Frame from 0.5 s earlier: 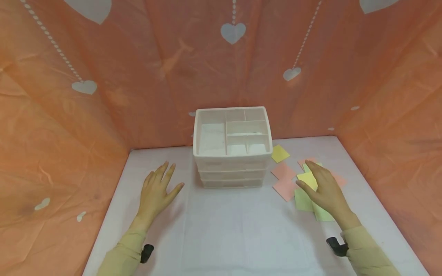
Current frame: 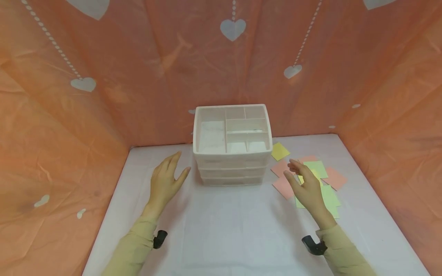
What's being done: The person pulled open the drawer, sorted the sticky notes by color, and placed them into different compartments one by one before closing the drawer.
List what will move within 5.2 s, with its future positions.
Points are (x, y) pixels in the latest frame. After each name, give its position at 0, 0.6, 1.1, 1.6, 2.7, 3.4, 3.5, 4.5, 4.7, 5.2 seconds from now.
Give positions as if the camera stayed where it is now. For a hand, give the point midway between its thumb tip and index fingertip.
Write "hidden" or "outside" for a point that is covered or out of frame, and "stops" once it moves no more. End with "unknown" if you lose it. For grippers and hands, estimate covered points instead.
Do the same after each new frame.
clear plastic drawer: (232, 159) (232, 159) (232, 159) (232, 159) (234, 162) (235, 165) (235, 166) (237, 174) (238, 175) (239, 178)
left hand: (182, 161) (198, 153) (199, 153) (201, 156) (200, 151) (200, 151) (200, 151) (203, 153) stops
right hand: (285, 167) (259, 171) (243, 173) (237, 171) (237, 166) (239, 170) (239, 171) (242, 184) (244, 187) (247, 194)

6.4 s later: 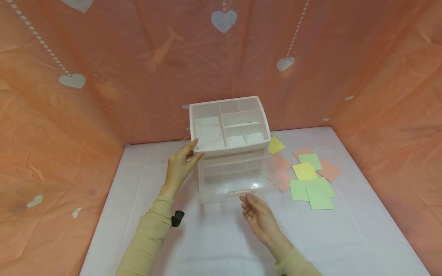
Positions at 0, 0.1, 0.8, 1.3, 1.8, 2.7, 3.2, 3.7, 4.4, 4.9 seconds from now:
right hand: (245, 197) (245, 197) (256, 203) (285, 196) (313, 187) (326, 203) (326, 206) (327, 205) (329, 200) (329, 194)

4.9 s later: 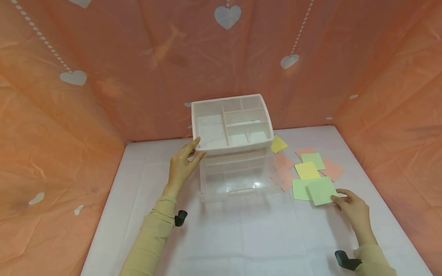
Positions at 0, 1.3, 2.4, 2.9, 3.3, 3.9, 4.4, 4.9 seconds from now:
green sticky note: (323, 191) (321, 172) (300, 155) (268, 157) (243, 162) (223, 173) (219, 176) (220, 176)
right hand: (332, 194) (331, 173) (312, 158) (280, 156) (253, 158) (228, 166) stops

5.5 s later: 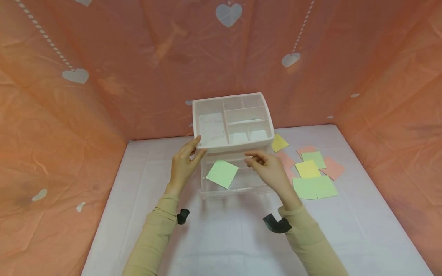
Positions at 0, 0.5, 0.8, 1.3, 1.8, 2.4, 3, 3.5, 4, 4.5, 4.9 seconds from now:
green sticky note: (305, 189) (305, 189) (305, 189) (305, 189) (305, 189) (305, 189) (302, 186) (301, 188) (302, 186) (310, 177) (313, 169)
right hand: (243, 157) (277, 153) (298, 155) (319, 170) (313, 183) (310, 193) (303, 197) (308, 191) (313, 184) (319, 176) (322, 171)

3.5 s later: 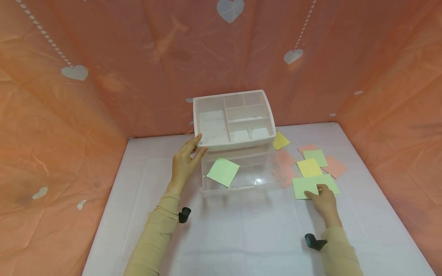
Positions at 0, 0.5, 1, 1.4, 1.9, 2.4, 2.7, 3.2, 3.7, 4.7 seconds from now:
green sticky note: (305, 188) (306, 185) (313, 176) (317, 169) (318, 164) (311, 160) (305, 159) (292, 157) (278, 156) (242, 162)
right hand: (310, 189) (315, 182) (321, 174) (325, 170) (327, 164) (322, 159) (317, 158) (303, 156) (289, 153) (250, 158)

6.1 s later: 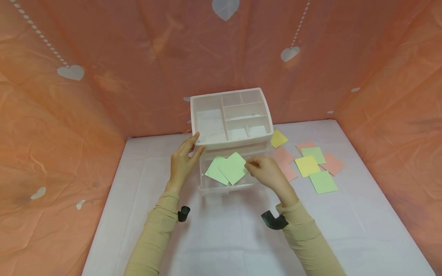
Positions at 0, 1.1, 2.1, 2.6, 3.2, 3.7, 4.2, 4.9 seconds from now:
right hand: (243, 165) (254, 150) (307, 154) (320, 174) (328, 191) (328, 192) (332, 186) (334, 180)

